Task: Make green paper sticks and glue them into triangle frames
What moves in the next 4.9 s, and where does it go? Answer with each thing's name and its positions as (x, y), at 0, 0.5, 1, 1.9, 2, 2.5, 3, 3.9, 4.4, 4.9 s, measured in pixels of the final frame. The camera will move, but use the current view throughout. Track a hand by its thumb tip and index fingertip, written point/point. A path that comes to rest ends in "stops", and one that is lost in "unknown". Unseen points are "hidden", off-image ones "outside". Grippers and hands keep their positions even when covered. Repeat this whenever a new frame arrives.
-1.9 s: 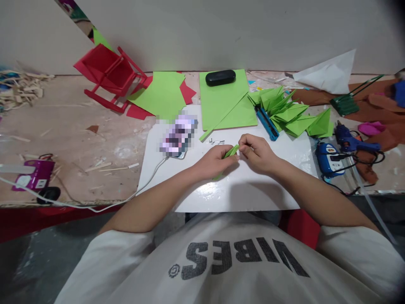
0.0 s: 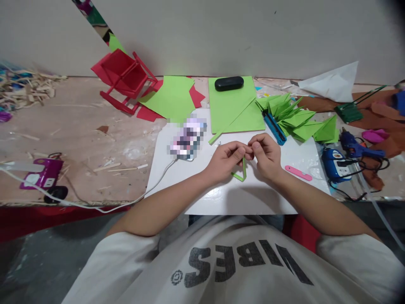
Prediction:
green paper triangle frame: (240, 170) (242, 160) (243, 163) (241, 151) (241, 151) (242, 157) (242, 164) (244, 168) (244, 169) (247, 167)
left hand: (251, 147)/(251, 154) (243, 140)/(241, 140) (245, 146)/(243, 134) (245, 146)/(241, 143) (245, 146)/(242, 144) (242, 146)/(242, 148) (246, 150)/(247, 151) (249, 152)/(244, 151) (249, 151)/(244, 151) (184, 126)/(190, 126)
right hand: (252, 143)/(249, 146) (241, 153)/(245, 151) (242, 152)/(243, 154) (240, 152)/(242, 153) (240, 152)/(242, 153) (241, 152)/(241, 154) (239, 154)/(237, 156) (241, 155)/(238, 158) (241, 154)/(237, 156) (245, 146)/(240, 149)

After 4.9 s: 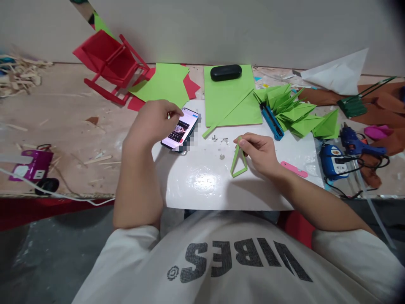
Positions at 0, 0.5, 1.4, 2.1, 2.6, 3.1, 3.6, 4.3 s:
green paper triangle frame: (239, 162) (240, 163) (242, 161) (240, 159) (242, 158) (242, 157) stops
left hand: (175, 118)/(182, 118) (177, 125)/(183, 126) (173, 119)/(186, 113) (181, 127)/(183, 127) (169, 106)/(172, 110) (164, 95)/(143, 102) (187, 121)/(176, 114) (221, 118)/(206, 127)
right hand: (237, 140)/(233, 144) (238, 140)/(234, 144) (241, 137)/(237, 143) (241, 136)/(238, 141) (243, 135)/(240, 141) (244, 135)/(241, 140) (245, 133)/(243, 138) (247, 134)/(243, 139)

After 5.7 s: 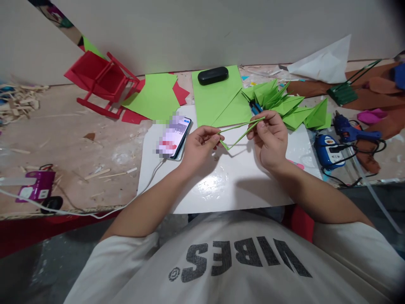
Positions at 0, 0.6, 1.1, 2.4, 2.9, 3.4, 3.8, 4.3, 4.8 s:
green paper triangle frame: (237, 134) (224, 135) (245, 107) (234, 105) stops
long green paper strip: (220, 114) (220, 114) (220, 114) (238, 118) (228, 129) (238, 142) (231, 153) (228, 150) (225, 148)
left hand: (224, 136)/(219, 133) (212, 131)/(210, 131) (210, 136)/(209, 131) (204, 124)/(194, 117) (209, 131)/(199, 121) (216, 137)/(209, 127) (225, 138)/(219, 132) (228, 141)/(222, 137) (222, 137)/(220, 137)
right hand: (259, 121)/(255, 119) (251, 122)/(248, 126) (267, 100)/(264, 107) (254, 118)/(251, 114) (244, 138)/(242, 132) (239, 146)/(235, 148) (234, 159)/(224, 159) (232, 158)/(223, 154) (232, 157)/(223, 153)

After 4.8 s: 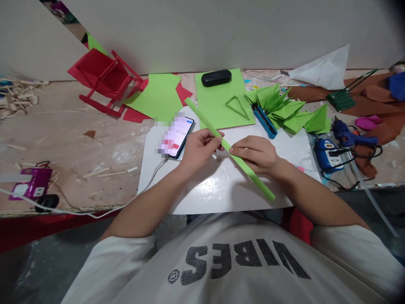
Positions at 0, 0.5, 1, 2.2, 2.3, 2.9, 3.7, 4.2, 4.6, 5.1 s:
long green paper strip: (229, 149) (224, 146) (222, 147) (222, 153) (222, 154) (222, 153) (222, 154) (223, 156) (222, 154) (221, 151)
left hand: (226, 138)/(223, 138) (219, 134)/(219, 135) (220, 133)/(220, 131) (219, 143)/(214, 149) (219, 145)/(214, 151) (218, 150)/(216, 155) (218, 150)/(217, 154) (219, 149)/(216, 154) (220, 149)/(216, 154) (216, 154)/(215, 155)
right hand: (236, 158)/(227, 154) (234, 160)/(227, 158) (230, 157)/(225, 158) (227, 162)/(224, 165) (228, 163)/(225, 166) (225, 165)/(224, 166) (224, 163)/(222, 163) (227, 168)/(225, 167) (227, 165)/(227, 169) (221, 162)/(223, 165)

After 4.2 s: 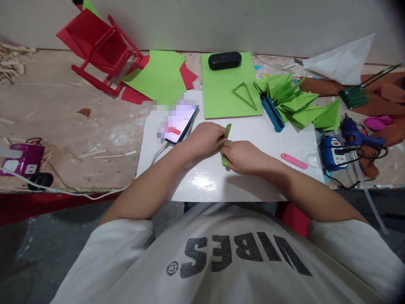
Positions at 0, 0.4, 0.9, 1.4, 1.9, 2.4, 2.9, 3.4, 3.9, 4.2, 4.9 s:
long green paper strip: (225, 147) (225, 144) (224, 141) (224, 142) (229, 133) (240, 128) (228, 133) (236, 146) (238, 154) (239, 152) (235, 147)
blue hot glue gun: (358, 135) (358, 135) (358, 135) (358, 135) (358, 135) (358, 135) (358, 135) (352, 134) (401, 132) (309, 154) (276, 148)
left hand: (222, 139)/(219, 144) (223, 139)/(219, 144) (218, 143)/(218, 145) (221, 140)/(219, 144) (231, 131)/(240, 128) (234, 139)/(238, 135) (238, 125)/(235, 130) (244, 144)/(238, 146) (246, 155)/(244, 151) (248, 155)/(244, 150) (243, 149)/(238, 142)
right hand: (229, 159)/(226, 158) (230, 156)/(229, 160) (223, 152)/(225, 156) (224, 154)/(229, 160) (230, 145)/(235, 153) (242, 138)/(242, 149) (237, 144)/(241, 151) (357, 147)/(359, 124) (359, 139)/(377, 128) (296, 162)/(297, 148) (269, 153)/(270, 146)

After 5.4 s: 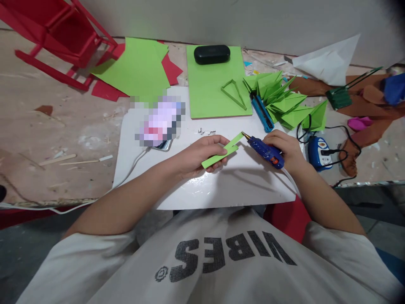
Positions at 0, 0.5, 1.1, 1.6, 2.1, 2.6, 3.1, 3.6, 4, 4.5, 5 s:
long green paper strip: (223, 151) (223, 149) (225, 151) (224, 152) (223, 151) (223, 151) (221, 148) (222, 149) (222, 146) (216, 138) (216, 141)
blue hot glue gun: (265, 151) (272, 148) (273, 148) (269, 149) (269, 149) (268, 149) (279, 149) (317, 137) (336, 130) (352, 137) (352, 137)
left hand: (231, 154)/(227, 146) (230, 152)/(226, 145) (230, 156)/(228, 148) (229, 156)/(228, 148) (229, 155)/(228, 147) (229, 154)/(228, 146) (228, 152)/(226, 142) (230, 153)/(226, 143) (229, 150)/(224, 141) (225, 138)/(217, 130) (219, 121)/(219, 128)
right hand: (259, 154)/(259, 148) (261, 149)/(263, 144) (263, 162)/(267, 150) (257, 161)/(269, 153) (257, 160)/(268, 153) (255, 160)/(264, 151) (266, 156)/(268, 148) unknown

